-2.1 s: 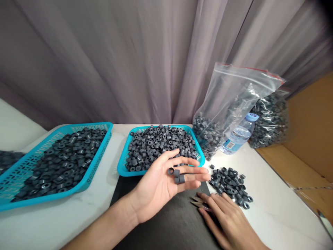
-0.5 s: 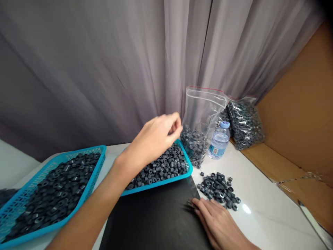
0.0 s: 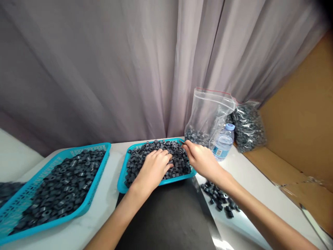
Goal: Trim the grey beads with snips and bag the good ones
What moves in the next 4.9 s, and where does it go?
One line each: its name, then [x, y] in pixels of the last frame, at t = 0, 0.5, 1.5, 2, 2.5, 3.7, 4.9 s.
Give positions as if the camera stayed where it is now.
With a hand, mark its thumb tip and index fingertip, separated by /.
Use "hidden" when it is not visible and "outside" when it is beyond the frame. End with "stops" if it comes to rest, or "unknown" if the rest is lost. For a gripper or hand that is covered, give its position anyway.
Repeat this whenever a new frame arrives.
small pink-handled metal snips: [184, 144] [182, 149] [178, 159] [180, 155] [176, 158] [181, 166] [191, 147]
handful of grey beads: hidden hidden [163, 164] [154, 159] [166, 165] [171, 169] [176, 170]
left hand: [174, 163]/[174, 164] [169, 150]/[169, 153] [167, 160]/[171, 163] [162, 153]/[164, 161] [167, 152]/[178, 159] [169, 154]/[183, 153] [181, 168]/[186, 163]
right hand: [186, 147]/[185, 152] [180, 151]/[179, 155] [172, 160]/[171, 159] [173, 154]/[173, 156] [167, 163]/[164, 160] [176, 172]/[177, 171] [183, 154]/[188, 152]

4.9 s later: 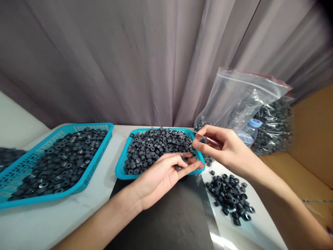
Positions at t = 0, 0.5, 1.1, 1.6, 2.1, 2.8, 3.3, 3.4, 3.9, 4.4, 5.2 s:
small pink-handled metal snips: [204, 139] [205, 142] [203, 148] [198, 142] [192, 148] [181, 153] [180, 152] [182, 151] [186, 144] [179, 159] [177, 169]
handful of grey beads: [181, 164] [183, 163] [182, 163] hidden hidden [135, 136] [154, 144] [156, 144] [162, 144] [169, 163] [170, 161]
left hand: [187, 162]/[195, 158] [184, 161]/[197, 155] [184, 151]/[192, 154] [173, 139]/[160, 152] [151, 128]/[153, 139] [152, 140]/[150, 140] [163, 137]/[156, 143] [165, 137]/[158, 143] [168, 136]/[165, 143] [174, 147]/[177, 153] [173, 150]/[182, 151]
right hand: [193, 147]/[198, 145] [193, 149]/[197, 147] [195, 160]/[195, 155] [190, 147]/[193, 148] [183, 151]/[184, 153] [177, 152]/[174, 152] [178, 152]/[175, 151] [179, 150]/[177, 150] [180, 145]/[179, 148] [181, 159]/[176, 160] [180, 168]/[175, 168]

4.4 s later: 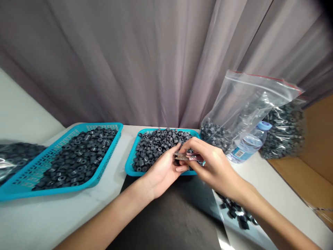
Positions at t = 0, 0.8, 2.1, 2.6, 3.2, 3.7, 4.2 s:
small pink-handled metal snips: [188, 158] [185, 167] [196, 156] [195, 155] [207, 140] [215, 141] [212, 146]
handful of grey beads: [177, 161] [179, 159] [180, 161] [181, 162] [181, 157] [184, 155] [186, 155]
left hand: [182, 146]/[186, 151] [181, 149]/[191, 150] [183, 149]/[191, 152] [185, 151]/[187, 155] [188, 143]/[189, 153] [188, 144]/[196, 149] [190, 146]/[199, 148]
right hand: [189, 157]/[184, 158] [188, 166]/[183, 166] [182, 164]/[182, 162] [184, 160]/[183, 163] [198, 145]/[205, 152] [203, 146]/[204, 145] [202, 150]/[206, 154]

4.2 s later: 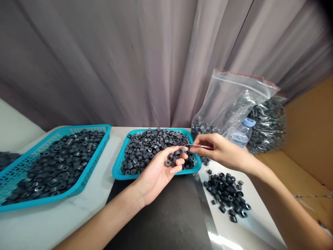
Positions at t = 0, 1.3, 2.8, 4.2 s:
small pink-handled metal snips: [201, 147] [200, 148] [196, 149] [208, 145]
left hand: [179, 148]/[187, 149] [183, 149]/[186, 146] stops
right hand: [191, 151]/[195, 154] [190, 153]/[194, 156] [186, 156]/[183, 156] [197, 152]/[197, 153]

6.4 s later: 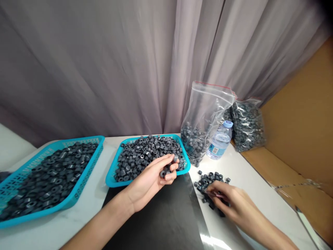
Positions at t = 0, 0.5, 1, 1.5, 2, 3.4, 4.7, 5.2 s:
small pink-handled metal snips: [217, 195] [216, 194] [212, 193] [180, 180] [177, 177] [171, 184] [169, 189] [169, 193]
single grey ring bead: hidden hidden hidden [170, 182] [161, 184] [160, 185] [161, 195] [161, 198]
left hand: [176, 157]/[175, 166] [215, 72]/[212, 75] [224, 72]/[225, 82] [168, 196]/[169, 180] [158, 191]/[162, 183] [159, 189]/[165, 176] [158, 194]/[161, 193] [158, 196]/[161, 197]
right hand: [213, 196]/[207, 196] [211, 197]/[207, 195] [204, 195]/[200, 192] [173, 184]/[172, 185] [172, 182]/[169, 184] [179, 188]/[166, 174] [179, 192]/[166, 179] [178, 193]/[166, 182]

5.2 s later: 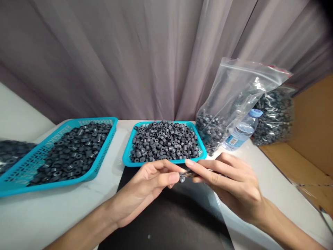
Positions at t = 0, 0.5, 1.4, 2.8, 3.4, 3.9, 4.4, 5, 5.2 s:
small pink-handled metal snips: [190, 174] [191, 176] [193, 172] [190, 178] [195, 172] [202, 163] [201, 166] [208, 161] [201, 167]
left hand: [179, 176]/[182, 177] [179, 177]/[183, 178] [181, 176]/[184, 175] [184, 178]/[189, 176] [183, 177]/[188, 174] [181, 175]/[183, 169] [184, 179]/[187, 172] stops
right hand: [199, 176]/[189, 163] [202, 178]/[192, 165] [204, 176]/[195, 163] [200, 179]/[190, 168] [208, 176]/[193, 162] [209, 167]/[197, 151] [194, 175]/[188, 156] [195, 166]/[194, 159] [191, 175]/[190, 165]

